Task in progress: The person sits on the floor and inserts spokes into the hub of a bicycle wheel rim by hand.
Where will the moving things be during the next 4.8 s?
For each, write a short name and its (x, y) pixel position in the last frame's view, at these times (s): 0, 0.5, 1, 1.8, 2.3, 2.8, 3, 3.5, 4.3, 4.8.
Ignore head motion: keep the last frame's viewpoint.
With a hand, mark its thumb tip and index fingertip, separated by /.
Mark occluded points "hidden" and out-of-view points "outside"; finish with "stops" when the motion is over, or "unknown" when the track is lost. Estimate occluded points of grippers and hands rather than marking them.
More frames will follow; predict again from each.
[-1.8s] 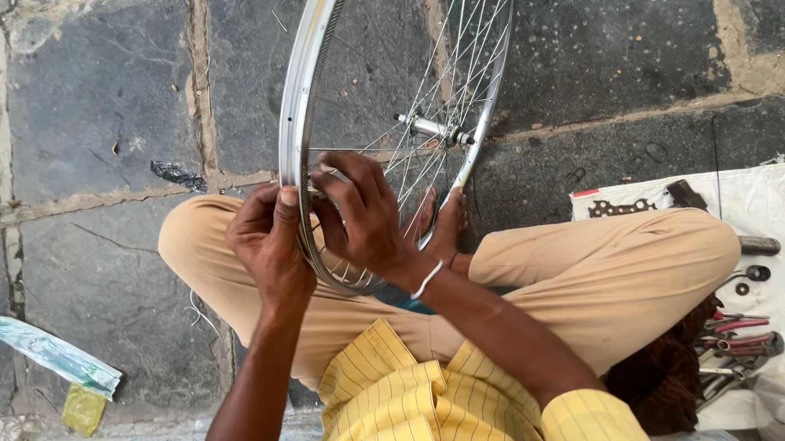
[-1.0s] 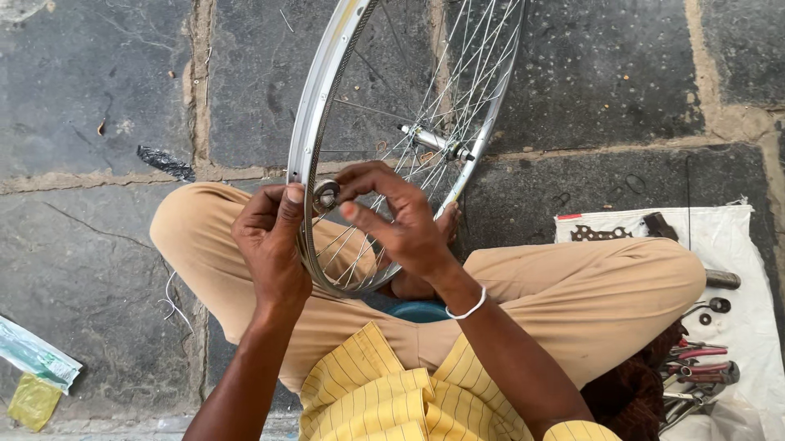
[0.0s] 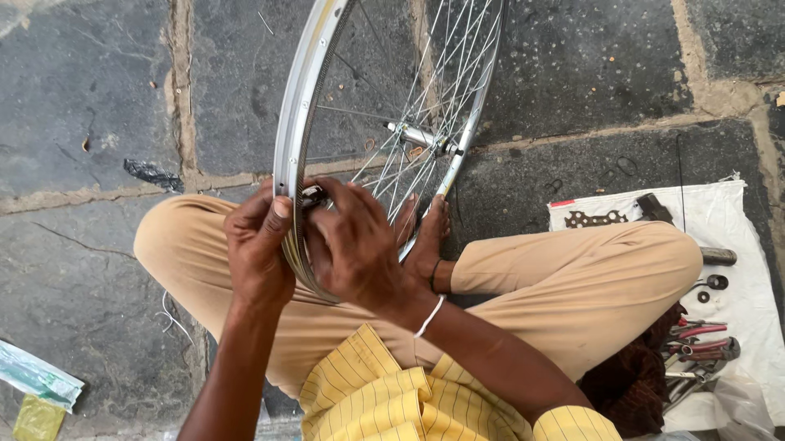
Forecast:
small round metal spoke wrench: (313, 195) (305, 194) (314, 187) (313, 193) (315, 192) (317, 195) (338, 166) (295, 192) (303, 191) (298, 185)
left hand: (280, 201)/(298, 188) (270, 185)/(285, 192) (275, 188)/(296, 202) (286, 191)/(296, 193) (280, 195)/(289, 187) (281, 187)/(302, 199) (260, 152)/(277, 190) (264, 197)/(274, 187) (271, 193)/(280, 186) (265, 196)/(275, 186)
right hand: (307, 220)/(315, 208) (298, 202)/(317, 191) (319, 210)/(327, 172) (317, 201)/(325, 184) (323, 230)/(310, 176) (314, 222)/(324, 197) (336, 185)/(350, 161) (305, 218)/(299, 189) (296, 208)/(314, 198) (293, 201)/(306, 173)

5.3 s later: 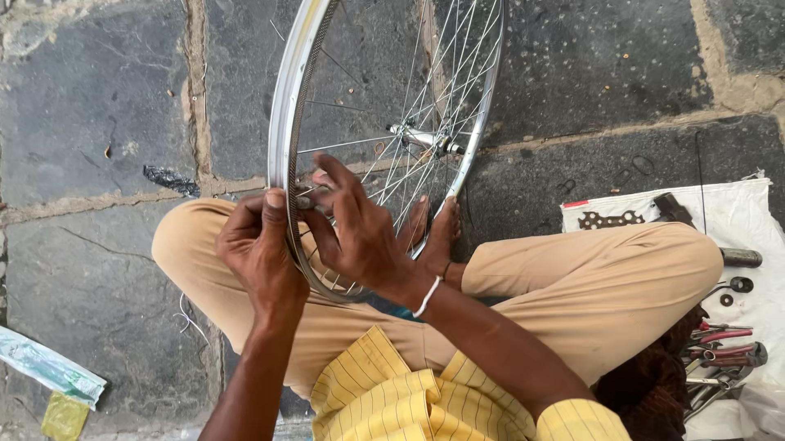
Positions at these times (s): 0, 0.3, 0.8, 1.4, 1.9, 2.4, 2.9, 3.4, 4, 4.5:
small round metal spoke wrench: (307, 198) (312, 201) (322, 191) (314, 193) (315, 193) (304, 188) (308, 196) (319, 197) stops
left hand: (274, 197)/(288, 201) (278, 199)/(295, 186) (277, 198)/(281, 186) (282, 196)/(300, 196) (271, 190)/(287, 205) (269, 193)/(286, 195) (276, 194)/(290, 196) (286, 205)/(306, 195) (283, 200)/(295, 201) (286, 197)/(303, 199)
right hand: (307, 213)/(323, 190) (306, 201)/(313, 188) (318, 209)/(318, 175) (312, 225)/(322, 200) (330, 217)/(323, 185) (311, 221)/(307, 173) (329, 212)/(325, 196) (316, 227)/(331, 199) (310, 197)/(320, 187) (310, 207)/(319, 197)

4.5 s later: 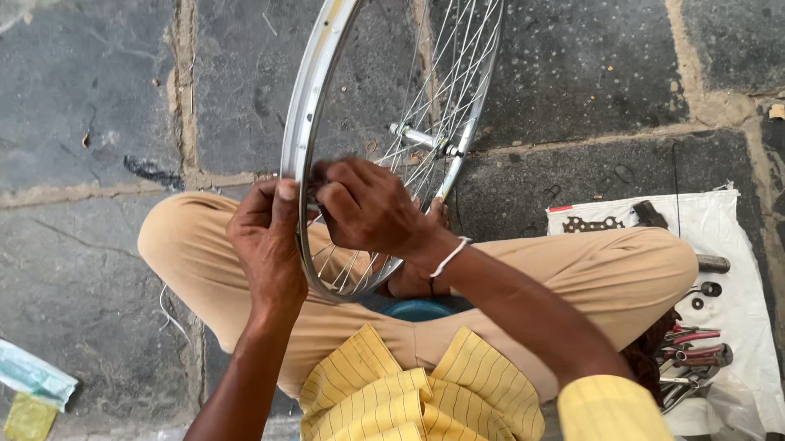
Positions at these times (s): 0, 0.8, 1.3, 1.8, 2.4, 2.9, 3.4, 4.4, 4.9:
small round metal spoke wrench: (315, 192) (318, 186) (323, 184) (317, 191) (320, 193) (326, 180) (324, 189) (309, 179) (310, 189)
left hand: (285, 187)/(300, 191) (284, 188)/(302, 179) (289, 181)/(307, 185) (285, 190)/(298, 187) (286, 186)/(280, 186) (280, 187)/(282, 176) (294, 193)/(308, 196) (274, 187)/(287, 196) (283, 185)/(289, 175)
right hand: (307, 199)/(318, 189) (324, 210)/(325, 185) (322, 224)/(326, 192) (308, 188)/(322, 179) (328, 215)/(328, 205) (336, 178)/(339, 161) (325, 217)/(317, 187) (321, 218)/(314, 156) (306, 198)/(304, 163)

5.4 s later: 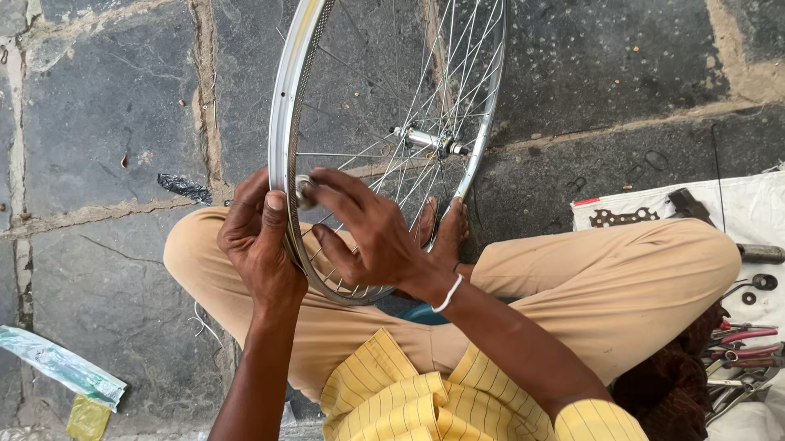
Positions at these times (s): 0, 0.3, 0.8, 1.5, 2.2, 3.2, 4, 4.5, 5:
small round metal spoke wrench: (304, 191) (307, 196) (317, 195) (312, 190) (323, 206) (337, 209) (324, 202) (315, 200) (318, 208)
left hand: (275, 200)/(274, 180) (280, 202)/(288, 189) (290, 205)/(293, 193) (279, 197)/(290, 191) (288, 202)/(304, 211) (305, 212)/(321, 207) (288, 216)/(293, 215) (285, 211)/(295, 208) (287, 211)/(296, 207)
right hand: (324, 232)/(319, 193) (311, 225)/(309, 176) (311, 205)/(326, 193) (305, 212)/(315, 192) (322, 240)/(311, 183) (328, 234)/(340, 222) (336, 239)/(321, 183) (311, 222)/(320, 194) (317, 209)/(321, 202)

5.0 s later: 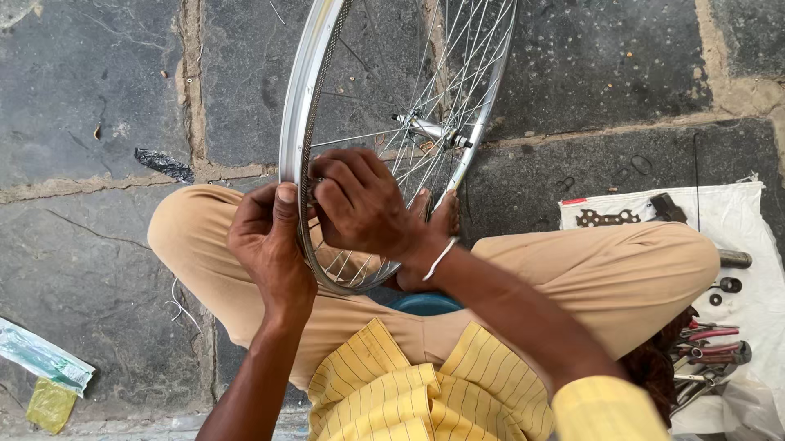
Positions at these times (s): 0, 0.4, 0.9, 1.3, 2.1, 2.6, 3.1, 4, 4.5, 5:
small round metal spoke wrench: (315, 192) (319, 186) (332, 171) (329, 176) (346, 180) (358, 190) (356, 192) (381, 156) (332, 173) (345, 175)
left hand: (284, 193)/(293, 190) (291, 193)/(304, 195) (290, 140)/(319, 173) (298, 184)/(306, 184) (316, 185)/(327, 180) (331, 191)/(349, 186) (327, 190)/(336, 188) (314, 138)/(306, 184) (302, 167)/(306, 168) (315, 185)/(314, 168)
right hand: (314, 193)/(320, 186) (317, 215)/(305, 185) (334, 182)/(337, 173) (348, 212)/(328, 165) (336, 197)/(348, 182) (345, 216)/(358, 193) (355, 218)/(343, 184) (369, 175)/(388, 150) (342, 194)/(330, 163) (338, 180)/(352, 159)

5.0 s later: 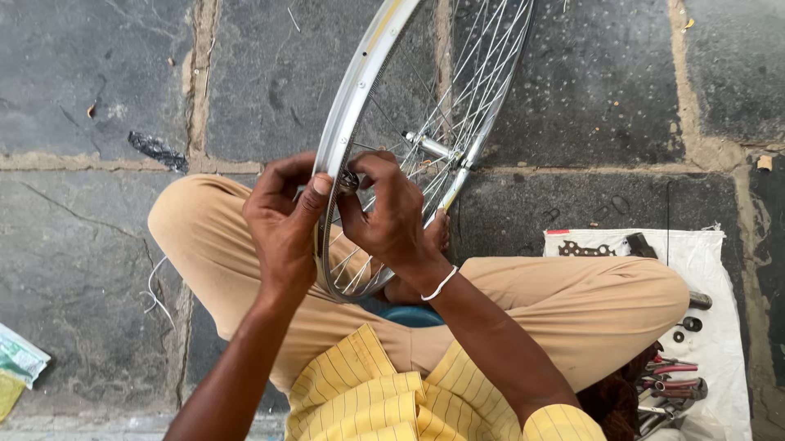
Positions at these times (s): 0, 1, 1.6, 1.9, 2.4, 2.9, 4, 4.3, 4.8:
silver spoked bicycle wheel: (432, 147) (432, 151) (423, 152) (420, 153) (434, 147) (434, 151) (420, 151) (415, 151) (430, 151)
small round metal spoke wrench: (347, 181) (358, 191) (364, 188) (360, 186) (361, 181) (370, 187) (366, 192) (367, 194) (368, 199)
left hand: (321, 187)/(320, 170) (336, 188)/(352, 179) (333, 185)/(336, 167) (333, 188)/(335, 184) (331, 186)/(331, 178) (342, 175)/(356, 181) (341, 179)/(349, 198) (341, 184)/(347, 182) (344, 191)/(351, 192)
right hand: (339, 185)/(358, 167) (344, 201)/(365, 188) (355, 199)/(360, 174) (347, 210)/(333, 166) (341, 203)/(326, 164) (355, 208)/(367, 186) (365, 213)/(372, 167) (356, 220)/(366, 196) (363, 205)/(374, 189)

